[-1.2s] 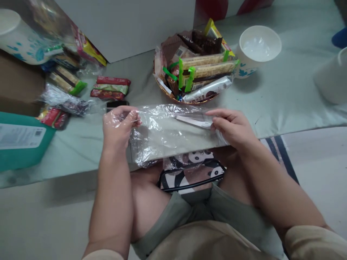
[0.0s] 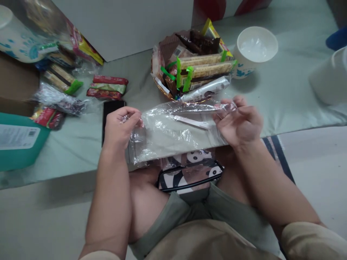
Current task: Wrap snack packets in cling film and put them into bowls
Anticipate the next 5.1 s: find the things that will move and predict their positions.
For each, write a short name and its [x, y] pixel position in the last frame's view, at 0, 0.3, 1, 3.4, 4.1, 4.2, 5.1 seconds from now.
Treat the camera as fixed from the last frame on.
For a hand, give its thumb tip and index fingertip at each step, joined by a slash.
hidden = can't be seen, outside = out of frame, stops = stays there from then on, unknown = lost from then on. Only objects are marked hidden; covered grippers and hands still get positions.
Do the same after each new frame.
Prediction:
clear cling film sheet: [176, 130] [173, 131] [165, 132] [182, 129] [164, 140] [160, 152] [199, 88]
left hand: [143, 112]/[139, 115] [143, 113]/[139, 115] [133, 106]/[128, 112] [133, 116]/[140, 117] [140, 150]/[141, 125] [136, 166]/[136, 145] [182, 134]/[189, 109]
right hand: [232, 106]/[234, 105] [218, 107]/[225, 106] [218, 133]/[218, 102] [231, 100]/[220, 110] [208, 137]/[219, 115] [187, 152]/[195, 121] [204, 117]/[209, 119]

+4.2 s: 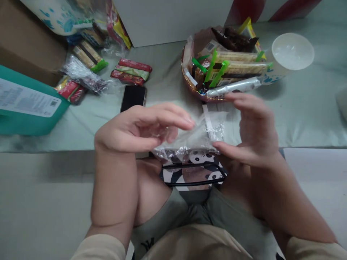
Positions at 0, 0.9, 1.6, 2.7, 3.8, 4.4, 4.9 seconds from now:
clear cling film sheet: [190, 136] [231, 82] [214, 83] [189, 106] [206, 99] [226, 122] [211, 199]
left hand: [164, 145]/[167, 124] [212, 123]/[214, 103] [179, 100]/[173, 91] [165, 90]/[154, 92] [189, 109]/[171, 95] [207, 169]/[206, 168] [188, 208]/[193, 210]
right hand: [211, 142]/[225, 113] [227, 114]/[232, 117] [218, 118]/[220, 120] [208, 125]/[208, 127] unknown

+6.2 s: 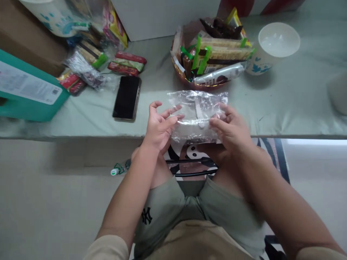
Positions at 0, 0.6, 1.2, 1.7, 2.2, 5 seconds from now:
clear cling film sheet: [196, 117] [200, 105] [201, 115] [200, 118] [194, 113] hidden
left hand: [182, 119]/[169, 104] [185, 104]/[186, 102] [176, 93]/[181, 104] [187, 110]/[193, 102] [178, 103]/[183, 94] [156, 77]/[163, 85]
right hand: [209, 117]/[215, 105] [206, 106]/[204, 104] [227, 97]/[219, 110] [206, 115]/[202, 112] [205, 127]/[197, 109] outside/[157, 5]

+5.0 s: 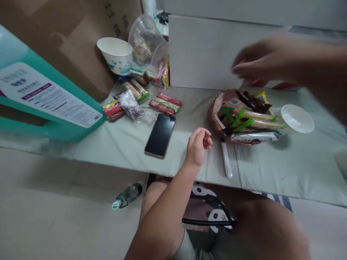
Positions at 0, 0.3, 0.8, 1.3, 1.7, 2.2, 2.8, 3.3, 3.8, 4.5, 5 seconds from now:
bunch of red snack packets: [166, 104] [156, 104] [186, 118] [214, 155] [201, 141] [201, 140] [199, 137] [204, 145] [213, 149] [214, 151] [217, 155]
clear cling film sheet: hidden hidden [183, 118] [217, 155] [203, 142] [202, 140] [199, 137] [204, 143] [210, 147] [212, 150] [216, 152]
white utility knife: [227, 160] [227, 160] [227, 160] [227, 159] [227, 158] [233, 152] [230, 160] [243, 152] [257, 160] stops
left hand: [207, 131]/[210, 137] [191, 129]/[192, 136] [163, 126]/[164, 131] [218, 150]/[211, 142] [204, 139]/[194, 134] [201, 136]/[192, 134] [194, 132]/[188, 133] [196, 140]/[197, 140] [201, 138]/[201, 142] [180, 134]/[179, 130] [200, 145]/[200, 142]
right hand: [215, 79]/[214, 80] [154, 111]/[159, 97] [175, 121]/[177, 104] [233, 156]/[224, 161] [226, 161]/[229, 160] [229, 161]/[226, 162] [227, 163]/[232, 175] [236, 155]/[232, 150] [218, 155]/[212, 143] [247, 165]/[243, 168] [240, 157]/[238, 147]

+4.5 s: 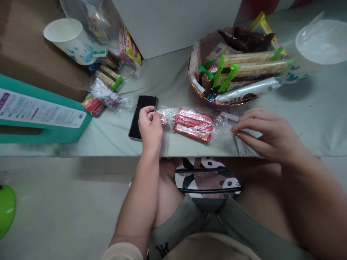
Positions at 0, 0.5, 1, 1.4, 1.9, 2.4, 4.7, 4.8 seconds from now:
bunch of red snack packets: [194, 124] [200, 127] [203, 140] [203, 140] [203, 140] [191, 140] [231, 44] [231, 44]
clear cling film sheet: [194, 123] [201, 125] [201, 138] [199, 147] [201, 152] [190, 148] [176, 150] [178, 156]
left hand: [158, 113]/[155, 109] [180, 121]/[181, 117] [176, 151]/[177, 157] [177, 166]/[168, 176] [167, 130]/[170, 131] [168, 113]/[170, 123] [154, 138]/[150, 144] [151, 142]/[149, 147]
right hand: [234, 132]/[230, 136] [229, 125]/[229, 113] [233, 151]/[232, 156] [232, 141]/[234, 126] [227, 136]/[223, 126] [204, 144]/[192, 131] [244, 132]/[246, 113] [223, 153]/[234, 122]

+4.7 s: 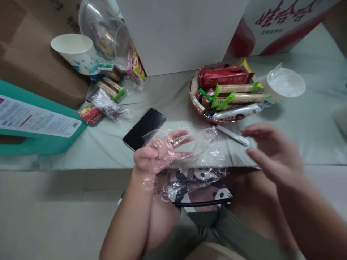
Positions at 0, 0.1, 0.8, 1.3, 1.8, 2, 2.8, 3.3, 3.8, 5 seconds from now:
clear cling film sheet: [184, 160] [186, 166] [208, 150] [209, 147] [212, 148] [210, 147] [201, 148] [190, 142] [179, 137] [203, 149]
left hand: [166, 149]/[159, 154] [165, 152]/[157, 158] [176, 135]/[172, 138] [177, 139]/[173, 143] [174, 136]/[170, 140] [172, 130]/[169, 133] [160, 121]/[158, 127] [148, 115]/[151, 123] [124, 117]/[129, 123] [153, 127]/[154, 124]
right hand: [241, 144]/[242, 129] [223, 163]/[231, 136] [246, 127]/[240, 131] [255, 124]/[244, 127] [275, 118]/[266, 120] [273, 125]/[253, 124] [236, 134]/[234, 133] [234, 140]/[232, 128] [221, 159]/[217, 145] [243, 137]/[242, 138]

